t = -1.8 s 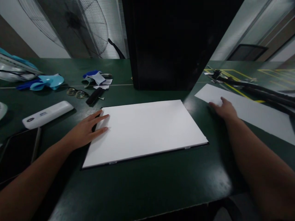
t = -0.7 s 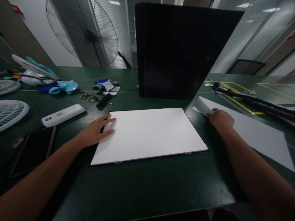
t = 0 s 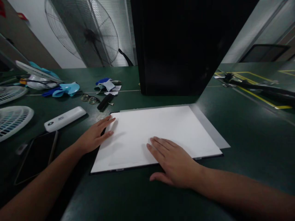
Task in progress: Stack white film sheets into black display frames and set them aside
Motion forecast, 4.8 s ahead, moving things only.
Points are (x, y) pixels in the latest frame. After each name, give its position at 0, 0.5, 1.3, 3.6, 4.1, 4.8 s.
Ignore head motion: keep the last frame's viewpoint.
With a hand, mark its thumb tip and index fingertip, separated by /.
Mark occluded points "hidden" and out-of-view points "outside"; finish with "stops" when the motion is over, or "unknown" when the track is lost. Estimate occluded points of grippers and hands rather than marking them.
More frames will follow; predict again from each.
black display panel frame: (154, 137) (154, 137) (155, 136) hidden hidden (285, 124)
matte white film sheet: (164, 134) (156, 136) (151, 137) hidden hidden hidden
right hand: (149, 180)/(147, 147) (159, 171)/(151, 145) (162, 178)/(156, 172) unknown

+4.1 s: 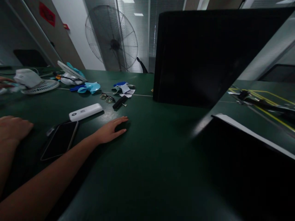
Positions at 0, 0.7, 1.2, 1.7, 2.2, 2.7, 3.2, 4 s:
black display panel frame: hidden outside (274, 144) (183, 161) (165, 144) stops
glossy translucent film sheet: hidden hidden hidden (259, 153) (259, 153) (268, 154) (249, 150) (171, 142)
left hand: (126, 131)/(128, 119) (126, 130)/(128, 122) (125, 129)/(127, 122) (121, 123)/(126, 119) (127, 132)/(130, 122) (128, 134)/(130, 121) (137, 138)/(134, 121) (132, 139)/(132, 128)

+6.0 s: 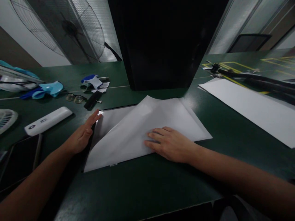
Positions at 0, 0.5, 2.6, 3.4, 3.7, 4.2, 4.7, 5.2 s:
thin frosted film sheet: (154, 129) (154, 131) (140, 132) (140, 132) hidden hidden hidden hidden
opaque white film sheet: (251, 107) (251, 107) (214, 118) (147, 126) (145, 127) (144, 129) stops
matte white film sheet: hidden hidden (239, 102) (239, 102) (239, 102) (239, 102) (244, 114) (247, 116)
right hand: (153, 151)/(144, 143) (149, 169)/(140, 145) (191, 111)/(187, 108) (152, 150)/(141, 146) (179, 111)/(175, 104) (205, 102)/(221, 99) (201, 102)/(209, 102) (210, 101)/(213, 101)

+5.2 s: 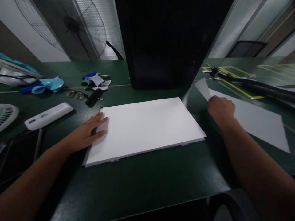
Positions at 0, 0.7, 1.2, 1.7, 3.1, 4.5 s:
matte white film sheet: (244, 115) (147, 127) (145, 128) (145, 124) (147, 125) (146, 121)
left hand: (106, 132)/(107, 118) (109, 133)/(108, 114) (108, 132)/(110, 118) (105, 132)/(108, 117) (108, 133)/(110, 118) (108, 162)/(121, 130)
right hand: (209, 102)/(212, 103) (145, 173)/(129, 146) (184, 106)/(188, 100) (196, 97)/(188, 98) (186, 107)/(185, 101) (155, 146)/(149, 130)

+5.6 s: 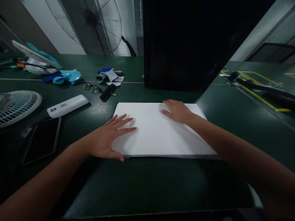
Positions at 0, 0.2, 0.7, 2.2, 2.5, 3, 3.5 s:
black display panel frame: (160, 129) (160, 129) (160, 129) (163, 131) (165, 129) (178, 136) (270, 155)
matte white film sheet: (160, 128) (161, 131) (159, 130) (163, 125) (165, 125) (179, 132) (254, 136)
left hand: (123, 161)/(137, 129) (123, 160)/(136, 129) (125, 159)/(135, 128) (111, 125)/(120, 114) (111, 125)/(121, 115) (122, 125)/(125, 111) (122, 124)/(125, 115)
right hand: (161, 110)/(163, 102) (160, 116)/(163, 105) (158, 116)/(160, 105) (160, 164)/(154, 159) (165, 158)/(159, 154) (191, 166)/(185, 159) (293, 174)/(287, 162)

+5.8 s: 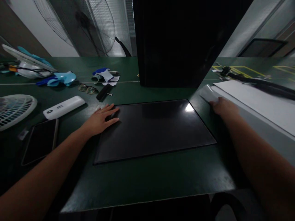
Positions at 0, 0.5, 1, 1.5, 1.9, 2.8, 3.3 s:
glossy translucent film sheet: (249, 123) (196, 128) (160, 126) (155, 125) stops
thin frosted film sheet: (254, 110) (254, 110) (254, 110) (254, 110) (249, 119) (253, 119) (170, 122)
left hand: (118, 118)/(118, 109) (114, 111)/(114, 104) (119, 123)/(123, 114) (119, 121)/(119, 113) (115, 119)/(118, 113) (115, 119)/(118, 112) (118, 121)/(115, 107)
right hand: (210, 104)/(217, 103) (160, 138)/(161, 125) (174, 114)/(170, 102) (222, 106)/(232, 105) (219, 101)/(231, 100) (209, 108)/(212, 108) (156, 148)/(150, 143)

